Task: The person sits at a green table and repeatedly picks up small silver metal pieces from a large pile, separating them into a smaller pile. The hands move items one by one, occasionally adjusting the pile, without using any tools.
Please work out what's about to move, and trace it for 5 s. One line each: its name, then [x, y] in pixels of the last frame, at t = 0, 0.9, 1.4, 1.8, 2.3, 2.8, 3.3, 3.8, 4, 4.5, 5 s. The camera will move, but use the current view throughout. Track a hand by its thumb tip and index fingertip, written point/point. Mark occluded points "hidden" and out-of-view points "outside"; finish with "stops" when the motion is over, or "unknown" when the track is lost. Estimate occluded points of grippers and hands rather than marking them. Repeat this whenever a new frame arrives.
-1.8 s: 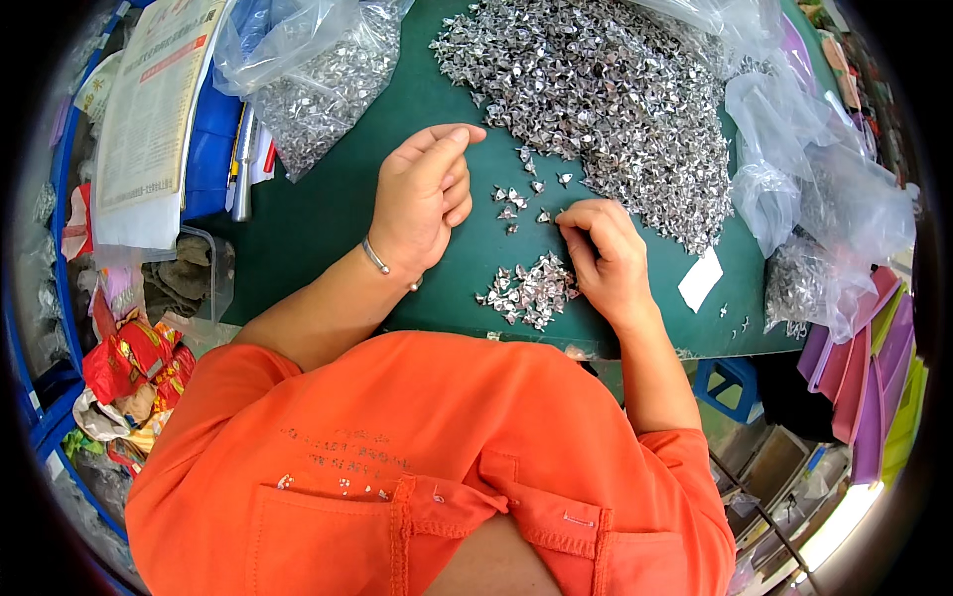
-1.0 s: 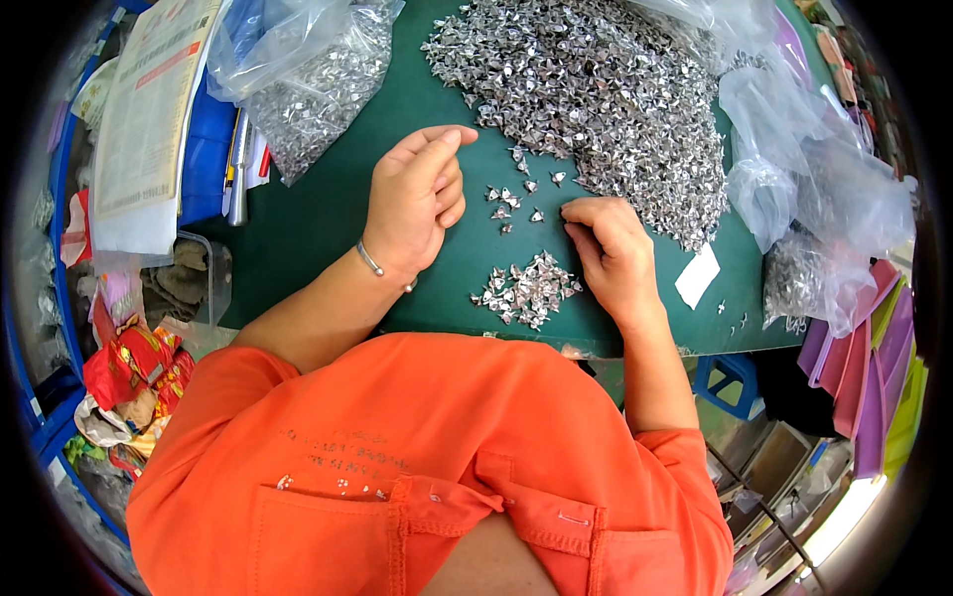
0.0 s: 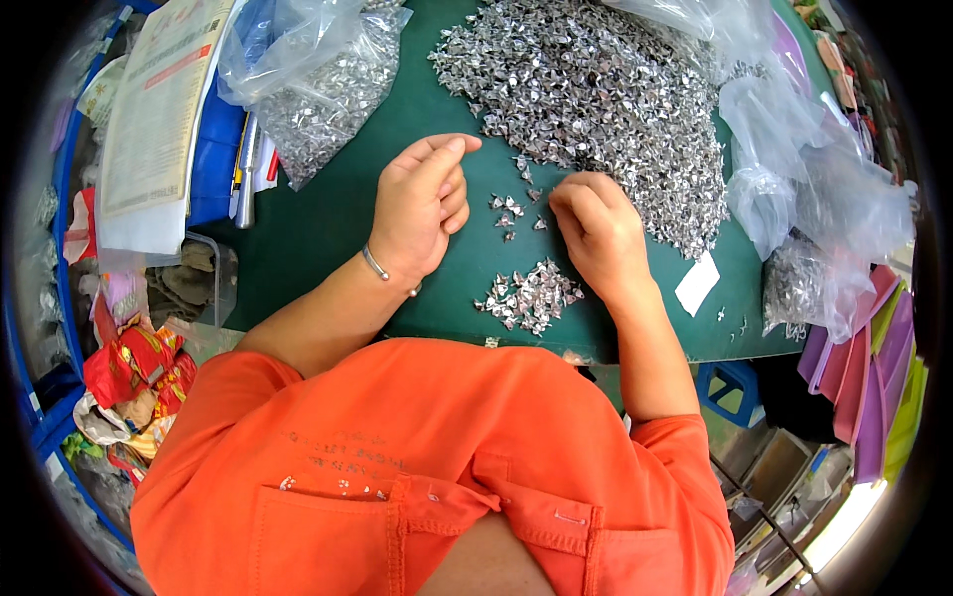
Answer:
small silver metal piece: [508, 235] [509, 246] [513, 276] hidden hidden hidden hidden hidden hidden hidden hidden
small silver metal piece: [503, 221] [503, 221] [503, 221] [506, 247] [512, 281] hidden hidden hidden hidden hidden hidden
small silver metal piece: [533, 194] [533, 194] [533, 194] [533, 194] [533, 194] [533, 194] [533, 194] [533, 194] [533, 194] [528, 191] [544, 213]
right hand: [561, 202]/[560, 197] [525, 253]/[521, 247] [525, 271]/[525, 261] [524, 254]/[517, 250] [527, 270]/[528, 262] [538, 233]/[538, 229] [545, 238]/[542, 230] [533, 257]/[537, 248] [543, 234]/[543, 225] [535, 198]/[538, 189] [556, 220]/[551, 209]

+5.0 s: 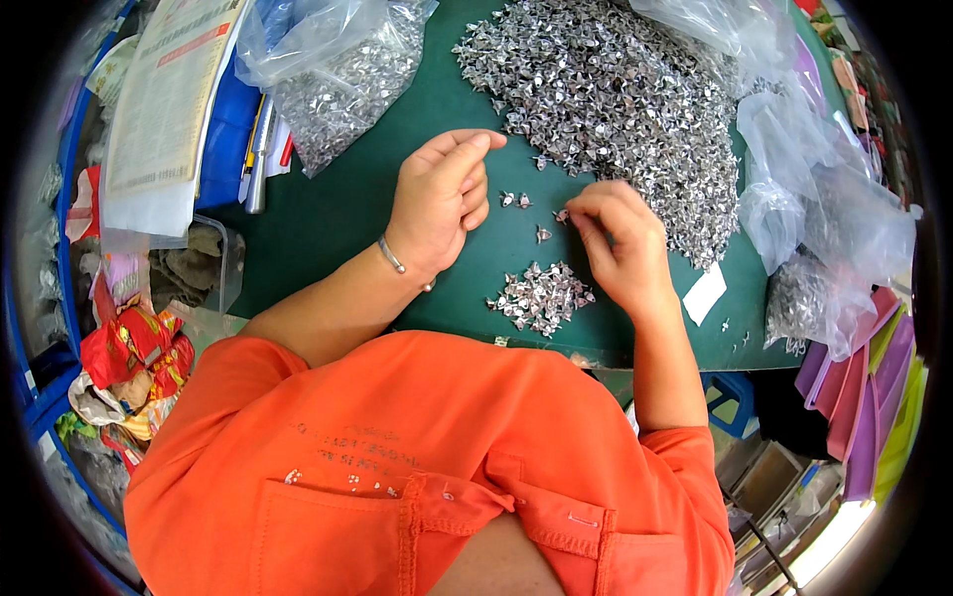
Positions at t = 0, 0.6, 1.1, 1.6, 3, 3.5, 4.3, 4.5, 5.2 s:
handful of small silver metal pieces: hidden [511, 218] [461, 179] [459, 178] [463, 179] [462, 180] [461, 181] hidden hidden
left hand: [479, 135]/[500, 141] [517, 165]/[543, 196] [467, 131]/[493, 153] stops
right hand: [572, 224]/[568, 212] [579, 219]/[578, 213] [568, 241]/[567, 233] [561, 241]/[570, 220] [558, 260]/[564, 246] [536, 235]/[533, 224] [554, 194]/[530, 157] [564, 197]/[538, 158] [561, 224]/[565, 215]

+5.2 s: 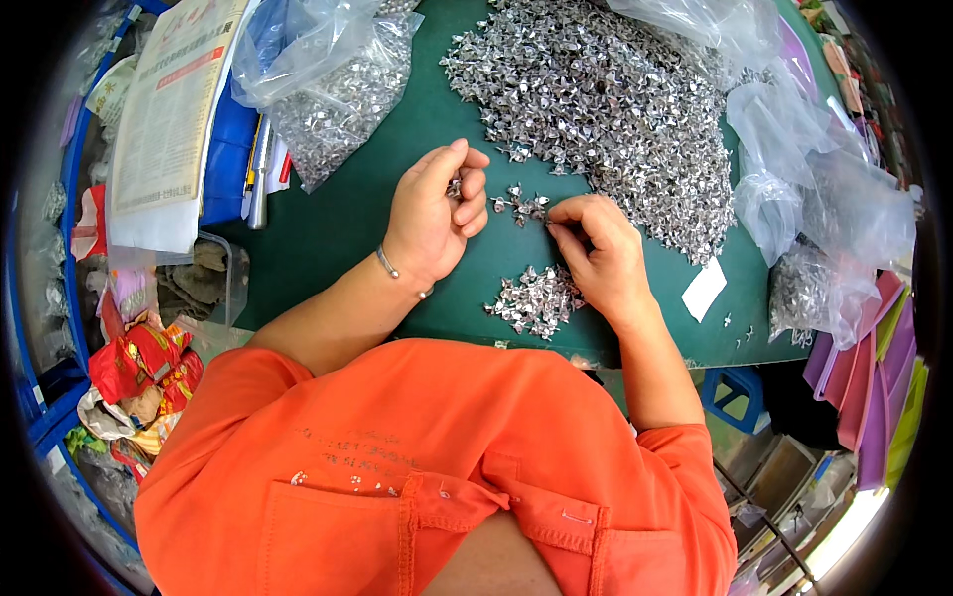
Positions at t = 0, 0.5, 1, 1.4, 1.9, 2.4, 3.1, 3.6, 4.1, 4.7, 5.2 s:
right hand: [555, 227]/[558, 218] [575, 239]/[579, 231] [542, 231]/[548, 227] [545, 215]/[542, 201] [572, 218]/[573, 204] [595, 224]/[597, 215] [559, 228]/[558, 224] [541, 257]/[548, 244] [558, 230]/[553, 223] [540, 235]/[537, 225] [531, 225]/[536, 208]

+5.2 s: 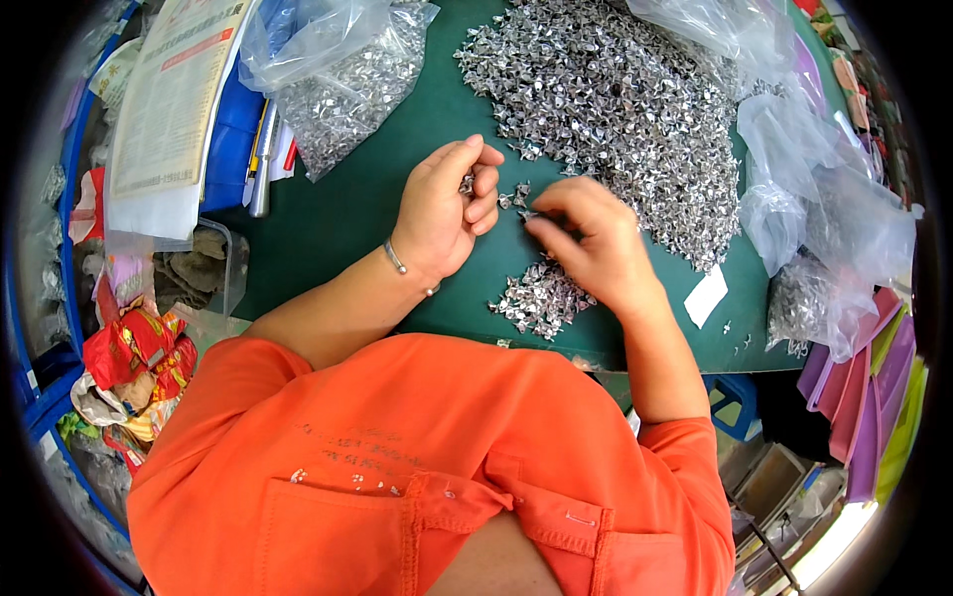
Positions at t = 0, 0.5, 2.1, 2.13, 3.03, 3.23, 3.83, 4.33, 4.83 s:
right hand: [540, 225]/[545, 207] [566, 210]/[565, 199] [566, 241]/[569, 232] [564, 228]/[569, 220] [544, 218]/[542, 209] [549, 231]/[545, 223] [547, 204]/[538, 195] [526, 184]/[492, 147] [605, 196]/[600, 178]

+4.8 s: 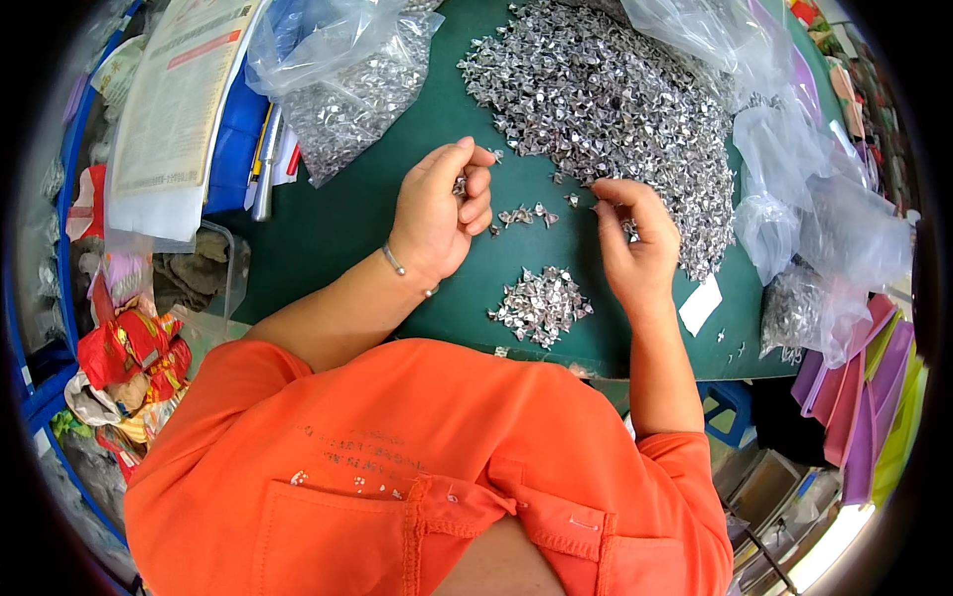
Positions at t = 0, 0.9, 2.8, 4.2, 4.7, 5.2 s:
right hand: [602, 206]/[597, 188] [561, 253]/[562, 246] [545, 243]/[546, 237] [554, 244]/[555, 233] [551, 254]/[552, 246] [549, 232]/[540, 225]

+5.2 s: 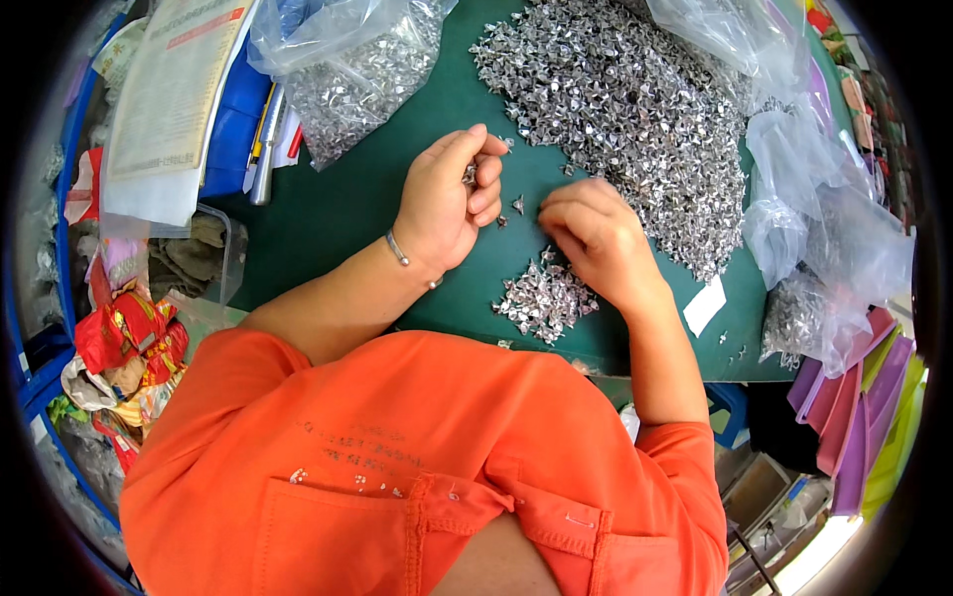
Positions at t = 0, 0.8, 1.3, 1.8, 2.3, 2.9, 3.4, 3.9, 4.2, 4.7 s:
small silver metal piece: [502, 222] [502, 222] [502, 222] [502, 222] [502, 222] [502, 222] [502, 222] [528, 232] [532, 235] hidden
small silver metal piece: [518, 204] [518, 204] [518, 204] [513, 202] [526, 221] [545, 258] hidden hidden hidden hidden
right hand: [557, 225]/[549, 217] [562, 236]/[564, 229] [593, 225]/[595, 214] [535, 214]/[528, 203] [540, 225]/[546, 214] [550, 260]/[558, 247] [566, 208]/[560, 200] [555, 232]/[551, 222] [556, 235]/[555, 225] [536, 182]/[510, 158]

